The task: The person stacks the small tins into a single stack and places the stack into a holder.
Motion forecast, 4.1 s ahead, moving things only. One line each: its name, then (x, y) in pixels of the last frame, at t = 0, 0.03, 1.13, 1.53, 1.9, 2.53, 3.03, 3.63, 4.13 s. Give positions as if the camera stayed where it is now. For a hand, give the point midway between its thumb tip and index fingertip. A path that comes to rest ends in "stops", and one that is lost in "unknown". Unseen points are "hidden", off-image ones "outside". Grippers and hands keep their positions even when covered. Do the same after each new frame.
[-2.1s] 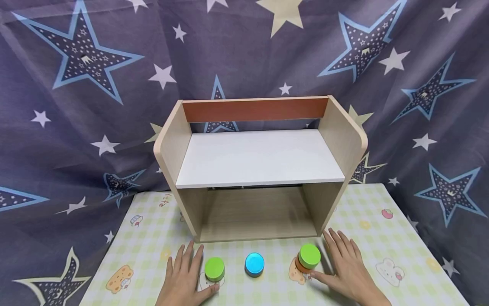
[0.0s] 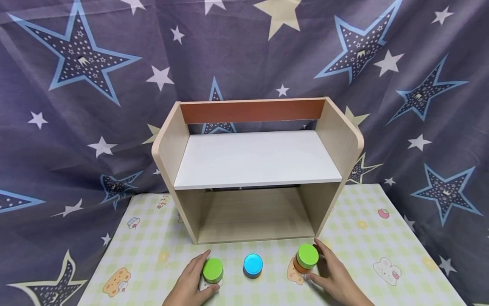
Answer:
green tin: (213, 271) (213, 271) (213, 271) (214, 270) (217, 269) (229, 261) (240, 256) (253, 251) (261, 249)
left hand: (211, 266) (211, 266) (210, 265) (210, 265) (214, 262) (225, 253) (236, 248) (248, 242) (257, 241)

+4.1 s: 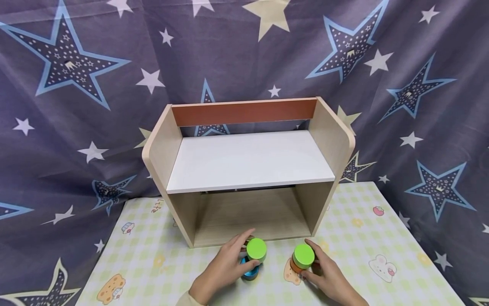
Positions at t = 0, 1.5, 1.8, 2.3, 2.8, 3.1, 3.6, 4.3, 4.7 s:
green tin: (256, 251) (274, 243) (281, 242) (291, 245) (299, 248) (302, 250) (305, 251) stops
left hand: (252, 243) (270, 236) (277, 235) (288, 238) (295, 240) (298, 240) (301, 242) stops

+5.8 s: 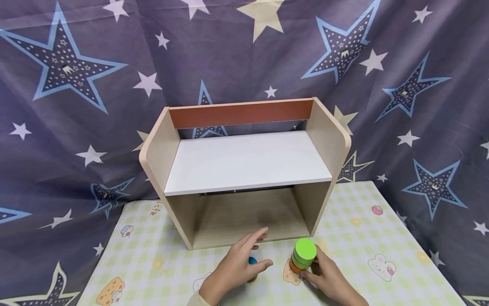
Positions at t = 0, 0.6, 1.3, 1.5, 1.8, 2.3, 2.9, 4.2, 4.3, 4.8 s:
blue tin: (251, 264) (251, 264) (251, 264) (251, 264) (251, 264) (247, 268) (247, 267) (249, 256) (250, 255) (256, 251)
left hand: (264, 243) (248, 251) (244, 258) (244, 259) (245, 259) (244, 261) (245, 260) (246, 250) (246, 249) (251, 244)

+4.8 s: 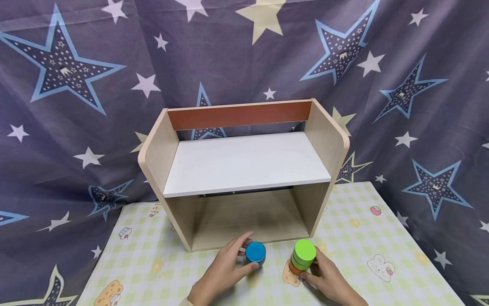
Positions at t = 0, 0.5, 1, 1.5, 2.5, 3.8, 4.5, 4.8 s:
blue tin: (255, 253) (261, 250) (263, 248) (268, 246) (281, 242) (306, 244) stops
left hand: (250, 246) (255, 242) (257, 240) (263, 238) (276, 235) (301, 236) stops

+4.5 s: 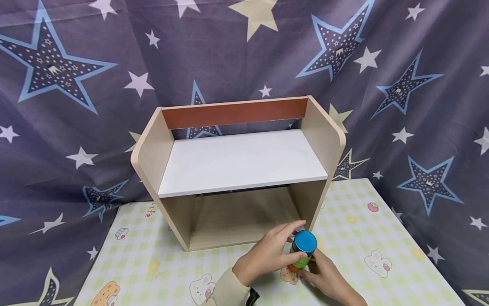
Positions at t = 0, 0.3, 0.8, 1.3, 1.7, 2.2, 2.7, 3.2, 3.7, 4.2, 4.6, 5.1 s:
green tin: (303, 257) (303, 257) (303, 257) (303, 257) (303, 257) (303, 257) (303, 257) (303, 257) (302, 254) (301, 254) (296, 253) (287, 254)
blue tin: (305, 244) (305, 244) (305, 244) (305, 244) (305, 244) (305, 244) (305, 244) (305, 244) (304, 244) (304, 243) (299, 243) (290, 243)
orange tin with green lid: (297, 267) (297, 267) (297, 267) (297, 267) (297, 267) (297, 267) (297, 267) (297, 267) (298, 265) (298, 265) (292, 265) (285, 265)
left hand: (299, 237) (297, 236) (287, 241) (282, 247) (281, 249) (283, 251) (285, 252) (288, 251) (291, 251) (290, 251) (285, 252) (278, 252)

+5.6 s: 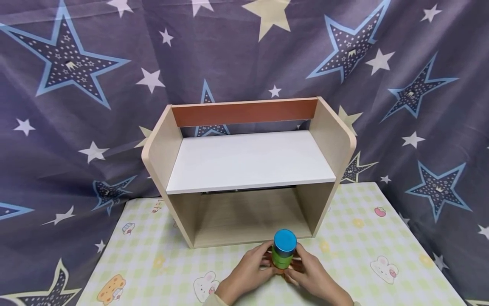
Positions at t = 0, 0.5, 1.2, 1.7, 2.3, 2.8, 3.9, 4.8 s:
green tin: (283, 254) (273, 254) (262, 256) (260, 253) (262, 247) (260, 242) (259, 233) (258, 224)
blue tin: (285, 243) (273, 243) (262, 244) (261, 241) (262, 235) (261, 228) (258, 218) (258, 206)
orange tin with green lid: (280, 266) (272, 267) (262, 269) (260, 266) (261, 261) (260, 256) (259, 248) (258, 240)
left hand: (275, 253) (265, 253) (255, 255) (253, 254) (254, 248) (252, 242) (248, 235) (246, 228)
right hand: (276, 254) (267, 253) (258, 255) (257, 253) (259, 248) (258, 242) (256, 236) (257, 228)

